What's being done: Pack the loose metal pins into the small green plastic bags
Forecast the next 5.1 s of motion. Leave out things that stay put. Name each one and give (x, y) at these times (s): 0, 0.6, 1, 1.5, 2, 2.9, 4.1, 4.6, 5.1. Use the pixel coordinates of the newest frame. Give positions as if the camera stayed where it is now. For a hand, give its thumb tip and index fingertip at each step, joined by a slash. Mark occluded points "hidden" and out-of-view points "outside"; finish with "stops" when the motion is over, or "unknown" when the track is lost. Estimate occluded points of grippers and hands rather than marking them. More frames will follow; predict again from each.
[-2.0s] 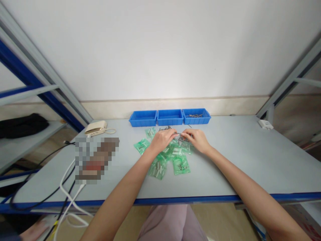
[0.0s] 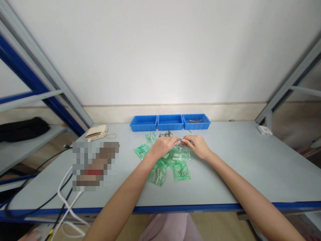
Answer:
left hand: (178, 142)/(176, 141) (177, 142)/(176, 140) (172, 135)/(170, 135) (160, 129)/(159, 133) (162, 130)/(160, 134) (170, 139)/(171, 139) (173, 137)/(172, 139) stops
right hand: (183, 140)/(183, 146) (183, 139)/(183, 144) (185, 136)/(185, 141) (188, 120)/(190, 119) (172, 133)/(172, 133) (174, 141)/(172, 136) (178, 137)/(178, 137) stops

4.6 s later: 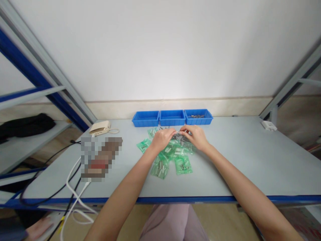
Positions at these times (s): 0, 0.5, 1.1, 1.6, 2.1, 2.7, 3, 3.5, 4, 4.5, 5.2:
small metal pin: (178, 132) (178, 132) (179, 132) (179, 132) (179, 132) (179, 132) (180, 131) (180, 131) (180, 131) (185, 123) hidden
left hand: (175, 132)/(174, 134) (176, 133)/(174, 134) (177, 134)/(175, 133) (177, 134)/(176, 133) (176, 134)/(175, 134) (175, 133)/(175, 133) (176, 134)/(175, 133) (177, 134)/(175, 133) (176, 134)/(176, 134) (168, 126)/(168, 131) (162, 124)/(163, 129)
right hand: (180, 132)/(180, 133) (180, 133)/(180, 133) (181, 131)/(182, 135) (180, 131)/(182, 137) (180, 131)/(182, 136) (180, 132)/(181, 133) (181, 130)/(183, 136) (181, 131)/(183, 136) (181, 130)/(184, 136) (186, 123)/(188, 128) (171, 132)/(170, 131)

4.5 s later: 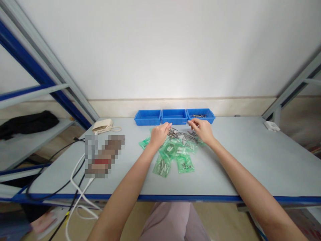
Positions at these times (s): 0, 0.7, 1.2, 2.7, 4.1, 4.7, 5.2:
left hand: (170, 125)/(170, 130) (165, 123)/(165, 128) (167, 123)/(166, 129) (177, 130)/(176, 136) (178, 130)/(178, 132) stops
right hand: (188, 122)/(190, 127) (173, 131)/(172, 130) (175, 131)/(172, 132) (183, 128)/(184, 134) stops

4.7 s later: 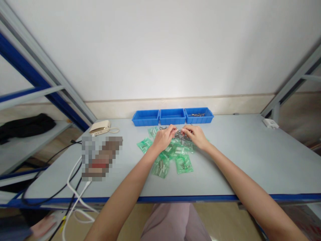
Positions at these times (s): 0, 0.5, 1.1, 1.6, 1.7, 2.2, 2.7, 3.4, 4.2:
left hand: (176, 130)/(176, 131) (175, 130)/(176, 132) (176, 131)/(176, 134) (166, 124)/(167, 130) (167, 124)/(167, 130) (168, 126)/(168, 131) (170, 127)/(168, 133) (179, 134)/(178, 135) (176, 131)/(176, 134)
right hand: (181, 129)/(182, 136) (181, 130)/(182, 135) (180, 131)/(181, 137) (199, 110)/(198, 109) (198, 111)/(197, 109) (177, 129)/(177, 130) (180, 131)/(178, 131) (181, 130)/(182, 131) (182, 130)/(182, 133)

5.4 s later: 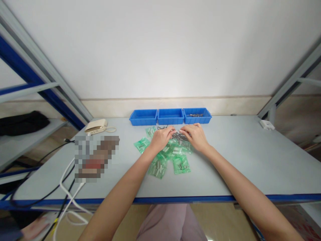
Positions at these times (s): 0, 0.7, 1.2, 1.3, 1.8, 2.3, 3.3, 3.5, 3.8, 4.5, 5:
small metal pin: (178, 131) (178, 131) (178, 131) (178, 132) (178, 132) (178, 132) (178, 132) (178, 132) (178, 132) (178, 132) (191, 115)
left hand: (174, 131)/(175, 133) (174, 131)/(174, 134) (175, 132)/(175, 135) (175, 132)/(175, 133) (175, 131)/(174, 135) (175, 132)/(173, 137) (176, 132)/(174, 136) (175, 132)/(173, 137) (176, 132)/(175, 134) (176, 132)/(173, 136) (166, 124)/(164, 132)
right hand: (180, 131)/(180, 134) (180, 132)/(181, 136) (180, 132)/(180, 136) (180, 131)/(181, 137) (180, 132)/(183, 140) (179, 134)/(182, 140) (180, 132)/(181, 136) (179, 133)/(179, 134) (181, 132)/(182, 138) (179, 133)/(180, 135) (193, 112)/(194, 117)

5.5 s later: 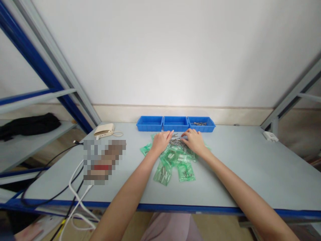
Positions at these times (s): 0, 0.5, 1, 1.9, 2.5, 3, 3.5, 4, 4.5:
left hand: (173, 132)/(170, 139) (175, 134)/(172, 140) (179, 138)/(178, 139) (179, 137)/(179, 139) (179, 137)/(177, 141) (179, 137)/(177, 141) (180, 138)/(177, 142) (180, 138)/(179, 140) (180, 138)/(179, 140)
right hand: (182, 138)/(183, 137) (182, 140)/(181, 139) (183, 135)/(183, 137) (184, 136)/(185, 142) (183, 138)/(183, 139) (183, 137)/(183, 139) (184, 137)/(184, 140) (185, 137)/(189, 147) (185, 137)/(185, 142)

